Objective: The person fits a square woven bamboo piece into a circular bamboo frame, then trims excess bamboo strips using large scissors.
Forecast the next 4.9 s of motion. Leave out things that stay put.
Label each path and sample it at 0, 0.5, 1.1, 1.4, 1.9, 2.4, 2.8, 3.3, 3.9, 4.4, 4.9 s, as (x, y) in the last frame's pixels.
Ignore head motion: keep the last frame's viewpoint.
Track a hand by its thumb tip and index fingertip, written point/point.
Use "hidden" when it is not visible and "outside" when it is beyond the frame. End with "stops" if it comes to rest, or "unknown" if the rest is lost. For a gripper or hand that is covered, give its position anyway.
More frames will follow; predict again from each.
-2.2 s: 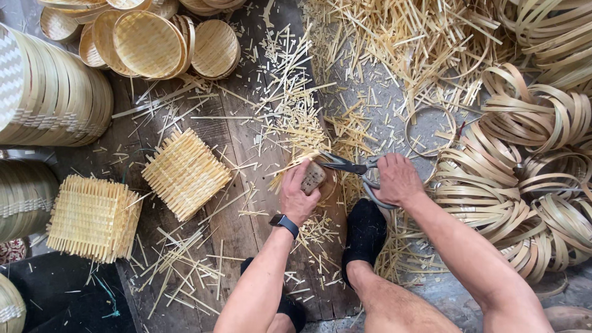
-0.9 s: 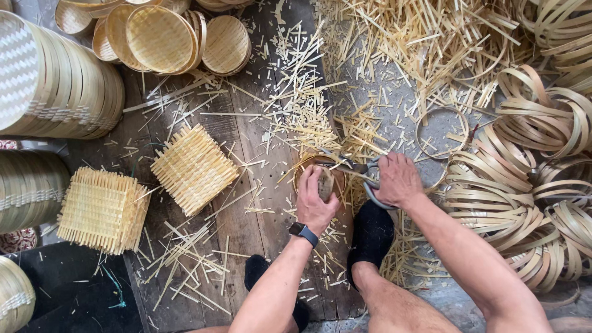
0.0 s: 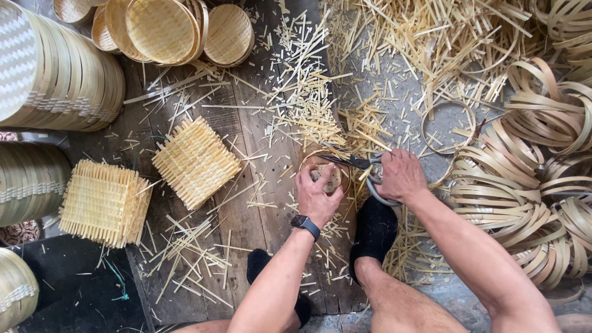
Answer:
large metal scissors: (366, 165) (374, 169) (377, 163) (373, 167) (393, 142) stops
round wooden mold with block handle: (324, 178) (323, 180) (324, 180) (325, 182) (332, 192) (329, 182) (320, 183) (330, 188) (355, 184) (313, 189) (305, 182)
small round woven bamboo dish: (323, 174) (323, 177) (323, 178) (325, 180) (332, 184) (330, 184) (321, 183) (321, 177) (193, 46) (157, 30) (157, 30)
left hand: (338, 191)/(332, 165) (330, 196)/(337, 176) (329, 203)/(337, 183) (326, 205)/(338, 187) (319, 170)/(319, 164) (306, 170)/(309, 168) (308, 195)/(313, 194) (311, 173)/(314, 165) (201, 121)/(210, 114) (298, 176)/(293, 166) (208, 186)/(200, 169)
right hand: (377, 180)/(390, 164) (387, 176)/(394, 168) (387, 173)/(399, 167) (388, 175)/(395, 175) (358, 179)/(360, 165) (352, 186)/(351, 187) (342, 187)/(344, 190) (321, 193)/(332, 185) (359, 184)/(354, 180) (331, 181)/(333, 185) (334, 184)/(330, 187)

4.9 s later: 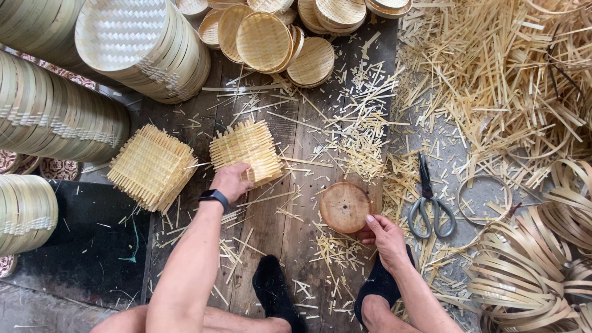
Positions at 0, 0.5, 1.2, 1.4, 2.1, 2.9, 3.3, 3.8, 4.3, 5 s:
woven bamboo piece: (245, 153) (258, 160) (245, 145) (318, 172) (346, 201) (372, 212) stops
thin bamboo ring: hidden hidden hidden hidden hidden hidden (432, 284) outside (398, 328) (371, 258)
stack of square woven bamboo mats: (246, 155) (259, 164) (272, 163) stops
left hand: (250, 184)/(248, 166) (265, 175)/(262, 166) (230, 160)/(228, 163) (286, 174)/(281, 170) (327, 202)/(315, 188) (350, 171)/(357, 177) (392, 225)/(390, 232) (367, 241)/(397, 298) (345, 218)/(361, 277) (345, 202)/(335, 220)
right hand: (368, 218)/(363, 220) (371, 220)/(366, 224) (376, 219)/(370, 221) (390, 208)/(380, 205) (371, 212)/(376, 204) (445, 245)/(418, 235) (447, 259)/(455, 248) (376, 317)/(381, 310) (369, 287)/(378, 288) (416, 235)/(415, 263)

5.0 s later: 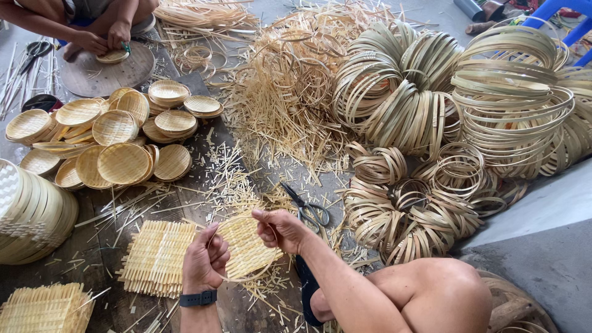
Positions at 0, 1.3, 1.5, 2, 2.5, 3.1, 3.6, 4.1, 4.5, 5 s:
large metal scissors: (302, 204) (302, 204) (302, 204) (302, 204) (302, 204) (302, 204) (302, 204) (302, 204) (302, 204) (290, 210)
round wooden mold with block handle: hidden hidden hidden hidden hidden hidden hidden hidden (241, 224) (238, 239)
woven bamboo piece: (247, 243) (247, 243) (247, 243) (247, 243) (247, 243) (239, 227) (248, 226) (243, 230) (238, 211) (232, 220)
thin bamboo ring: (244, 248) (244, 244) (243, 244) (243, 246) (245, 245) (247, 242) (252, 238) (248, 243) (240, 222) (234, 235)
left hand: (213, 227)/(211, 241) (223, 251)/(219, 246) (222, 253)/(218, 250) (223, 253)/(219, 253) (225, 254)/(220, 253) (238, 224)/(235, 220) (243, 217)/(243, 220) (240, 222)/(240, 229) (237, 234)/(232, 224) (252, 248)/(227, 228)
right hand: (255, 214)/(265, 230) (261, 230)/(263, 226) (261, 232)/(263, 228) (261, 233)/(264, 231) (263, 233)/(266, 230) (258, 243)/(264, 255) (253, 260)/(256, 274) (253, 224)/(262, 231) (304, 185)/(315, 180) (301, 233)/(308, 217)

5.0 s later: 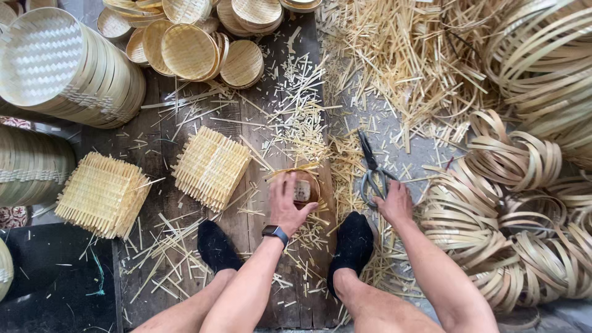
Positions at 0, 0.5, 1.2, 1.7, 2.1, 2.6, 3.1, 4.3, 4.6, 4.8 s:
large metal scissors: (373, 166) (377, 184) (355, 185) (355, 185) (357, 186) (355, 185) (359, 192) (354, 187) stops
round wooden mold with block handle: (302, 190) (316, 186) (318, 190) (318, 192) (317, 192) (315, 192) (315, 192) (320, 201) (316, 194) (316, 195)
woven bamboo piece: (298, 181) (315, 179) (314, 183) (312, 184) (311, 184) (310, 185) (313, 186) (317, 192) stops
thin bamboo ring: (298, 185) (314, 183) (316, 187) (315, 189) stops
left hand: (314, 206)/(292, 175) (312, 204)/(325, 184) (323, 202)/(310, 172) (318, 205)/(315, 176) (320, 206)/(324, 183) (329, 202)/(323, 181) (327, 205)/(323, 182) (326, 216)/(325, 185) (324, 205)/(304, 179) (319, 207)/(310, 179)
right hand: (376, 198)/(392, 182) (372, 210)/(386, 204) (363, 196)/(377, 185) (370, 202)/(377, 184) (365, 199)/(381, 186) (368, 194)/(377, 186) (365, 205)/(374, 204) (370, 198)/(379, 188) (367, 200)/(381, 185) (372, 197)/(379, 194)

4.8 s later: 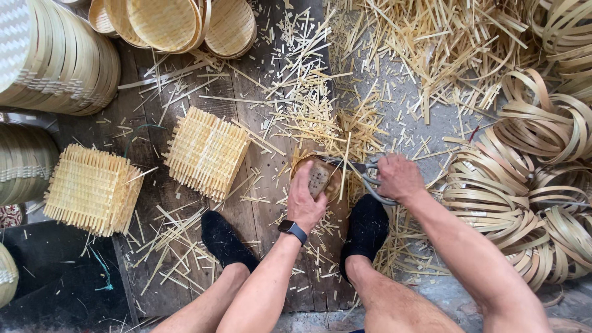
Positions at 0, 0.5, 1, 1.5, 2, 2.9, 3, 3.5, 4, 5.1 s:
large metal scissors: (361, 167) (362, 168) (359, 167) (359, 167) (390, 150) (399, 145) stops
round wooden mold with block handle: (317, 179) (314, 178) (314, 179) (314, 179) (312, 182) (320, 185) (318, 183) (317, 189) (331, 198) (311, 188)
woven bamboo piece: (315, 175) (312, 174) (312, 176) (311, 176) (310, 182) (319, 186) (317, 184) (311, 176) (305, 179) (181, 11)
thin bamboo ring: (315, 177) (312, 177) (313, 178) (312, 178) (311, 182) (319, 186) (317, 185) (311, 176) (304, 180) (174, 7)
left hand: (321, 192)/(310, 161) (324, 192)/(310, 162) (333, 192)/(324, 165) (321, 197)/(330, 172) (290, 165)/(281, 161) (293, 181)/(298, 176) (300, 191)/(304, 191) (296, 191)/(296, 180) (286, 165)/(293, 174) (246, 174)/(223, 152)
right hand: (380, 177)/(388, 172) (382, 175)/(387, 167) (376, 177)/(383, 167) (370, 181)/(386, 165) (385, 171)/(413, 158) (341, 189)/(340, 192) (337, 189)/(338, 194) (340, 185)/(337, 193) (336, 201)/(333, 191) (327, 188)/(324, 179)

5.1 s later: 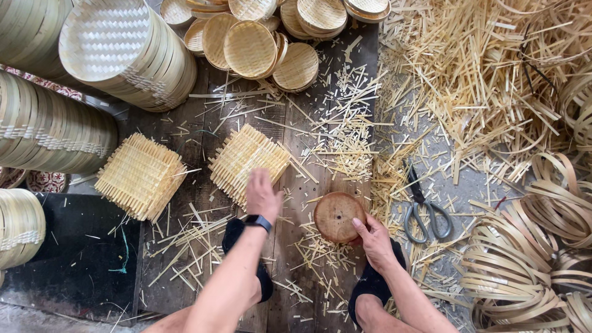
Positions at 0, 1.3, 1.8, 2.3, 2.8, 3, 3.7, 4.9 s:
square woven bamboo mat: (248, 165) (341, 214) (347, 205) stops
thin bamboo ring: hidden hidden hidden hidden outside outside outside (395, 290)
left hand: (281, 192)/(266, 168) (320, 215)/(314, 207) (326, 204)/(309, 187) (274, 188)/(257, 179) (264, 181)/(251, 174) (265, 176)/(255, 168) (284, 188)/(277, 179) (361, 191)/(372, 252)
right hand: (355, 221)/(353, 211) (362, 221)/(367, 215) (517, 230)/(523, 233) outside outside outside outside (380, 248)/(392, 242)

